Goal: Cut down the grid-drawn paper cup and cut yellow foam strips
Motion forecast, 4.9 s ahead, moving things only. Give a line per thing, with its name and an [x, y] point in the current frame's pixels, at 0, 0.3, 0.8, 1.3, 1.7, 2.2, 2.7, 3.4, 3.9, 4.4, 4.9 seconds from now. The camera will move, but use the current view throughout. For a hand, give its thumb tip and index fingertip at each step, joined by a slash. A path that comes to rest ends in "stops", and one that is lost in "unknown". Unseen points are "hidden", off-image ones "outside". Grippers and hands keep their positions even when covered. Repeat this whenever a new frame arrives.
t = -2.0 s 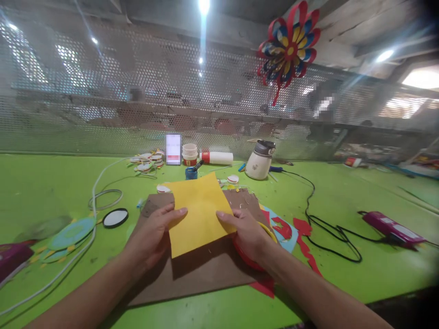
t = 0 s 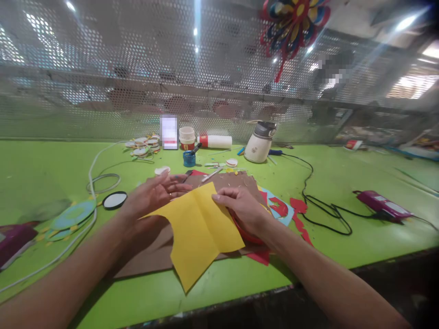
large yellow foam sheet: [197, 230] [196, 228] [197, 235] [202, 201] [181, 206] [178, 229] [176, 243] [170, 262] [176, 254] [188, 242] [187, 241]
scissors with red and yellow handles: [247, 234] [247, 234] [247, 234] [247, 234] [247, 234] [244, 216] [281, 218] [263, 222] [261, 245] [261, 241] [260, 242]
left hand: [172, 174]/[186, 178] [187, 192]/[195, 190] [191, 200]/[195, 194] [188, 183]/[199, 188] [195, 196]/[194, 195] [196, 213]/[186, 218] [196, 228]/[187, 234] [190, 255]/[184, 242] [198, 242]/[190, 239] [209, 235]/[200, 232] [211, 230]/[197, 228]
right hand: [210, 197]/[212, 204] [208, 195]/[211, 203] [202, 208]/[204, 218] [205, 197]/[204, 202] [225, 206]/[225, 205] [240, 215]/[237, 206] [295, 216]/[264, 206] [277, 212]/[250, 213] [273, 236]/[248, 231] [269, 237]/[251, 232] [261, 247]/[259, 236]

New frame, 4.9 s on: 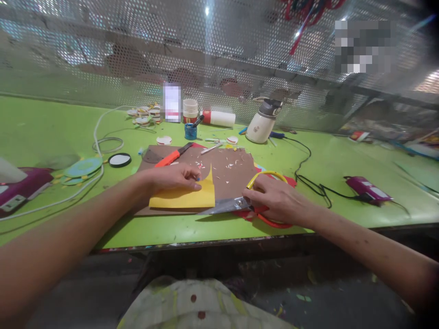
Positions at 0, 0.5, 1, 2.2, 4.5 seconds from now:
large yellow foam sheet: [183, 196] [182, 195] [187, 197] [195, 198] [186, 188]
scissors with red and yellow handles: [247, 202] [246, 201] [242, 202] [235, 205] [241, 172]
left hand: [205, 189]/[193, 187] [202, 188]/[192, 186] [208, 190]/[197, 189] [212, 190]/[204, 190] [201, 176]/[191, 176]
right hand: [247, 207]/[247, 201] [255, 199]/[249, 200] [243, 211]/[245, 201] [242, 208]/[237, 203] [239, 178]/[240, 172]

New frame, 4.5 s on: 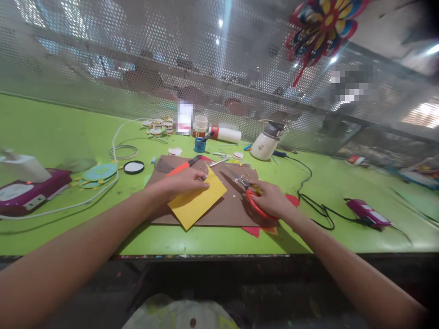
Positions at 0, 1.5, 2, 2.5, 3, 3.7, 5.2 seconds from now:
large yellow foam sheet: [196, 199] [98, 215] [122, 215] [147, 214] [175, 215] [192, 215] [192, 215]
yellow foam strip: hidden [210, 187] [199, 195] [207, 193] [208, 193] [210, 195] [213, 195]
brown foam sheet: [221, 203] [221, 203] [216, 194] [221, 189] [221, 186] [218, 186] [200, 198]
left hand: [212, 189]/[203, 188] [102, 187]/[108, 170] unknown
right hand: [246, 194]/[247, 187] [228, 175]/[225, 168] [199, 228]/[202, 224] [203, 212]/[203, 206] [203, 211]/[204, 207] [200, 216]/[205, 220] [221, 178]/[219, 176]

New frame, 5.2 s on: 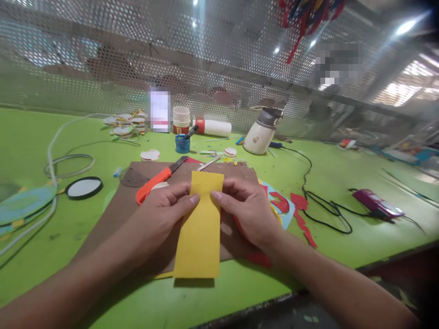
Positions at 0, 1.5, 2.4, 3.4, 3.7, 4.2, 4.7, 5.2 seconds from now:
yellow foam strip: [201, 226] [199, 235] [205, 233] [208, 229] [207, 232] [205, 234] [207, 234] [211, 237]
left hand: [209, 195]/[213, 194] [209, 196]/[202, 210] [206, 195]/[200, 205] [208, 193]/[199, 209] [209, 193]/[202, 209] [208, 197]/[205, 205] [209, 197]/[204, 202] [212, 197]/[203, 208]
right hand: [211, 196]/[208, 192] [206, 200]/[209, 203] [209, 193]/[210, 200] [209, 208]/[203, 190] [213, 203]/[205, 194] [212, 202]/[205, 195] [213, 200]/[208, 197] [208, 197]/[211, 203]

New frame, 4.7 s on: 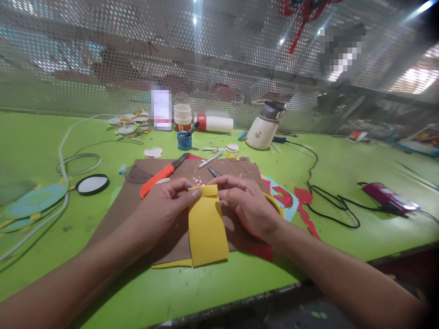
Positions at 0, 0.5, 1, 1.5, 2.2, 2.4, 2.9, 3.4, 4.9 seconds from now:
yellow foam strip: [207, 226] [210, 229] [212, 226] [211, 226] [213, 228] [213, 229] [216, 230] [214, 229] [200, 215]
left hand: [208, 190]/[204, 196] [211, 190]/[203, 201] [210, 190]/[204, 205] [210, 190]/[203, 203] [210, 192]/[203, 202] [210, 193]/[201, 203] [208, 193]/[203, 205] [212, 197]/[206, 216] unknown
right hand: [213, 193]/[208, 190] [207, 190]/[210, 196] stops

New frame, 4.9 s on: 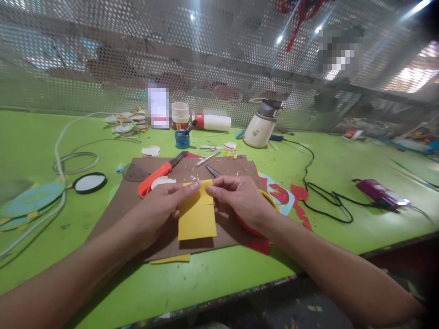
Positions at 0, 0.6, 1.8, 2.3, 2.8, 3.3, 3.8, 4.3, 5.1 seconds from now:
yellow foam strip: [198, 211] [199, 197] [196, 190] [200, 185] [198, 182] [196, 183] [191, 178] [193, 179] [192, 175]
right hand: [204, 189]/[208, 195] [205, 190]/[212, 196] [202, 194]/[209, 199] [204, 189]/[210, 195] [204, 195]/[203, 189] [206, 193]/[203, 190] [208, 196]/[200, 190] [207, 194]/[203, 197] [213, 186]/[214, 175]

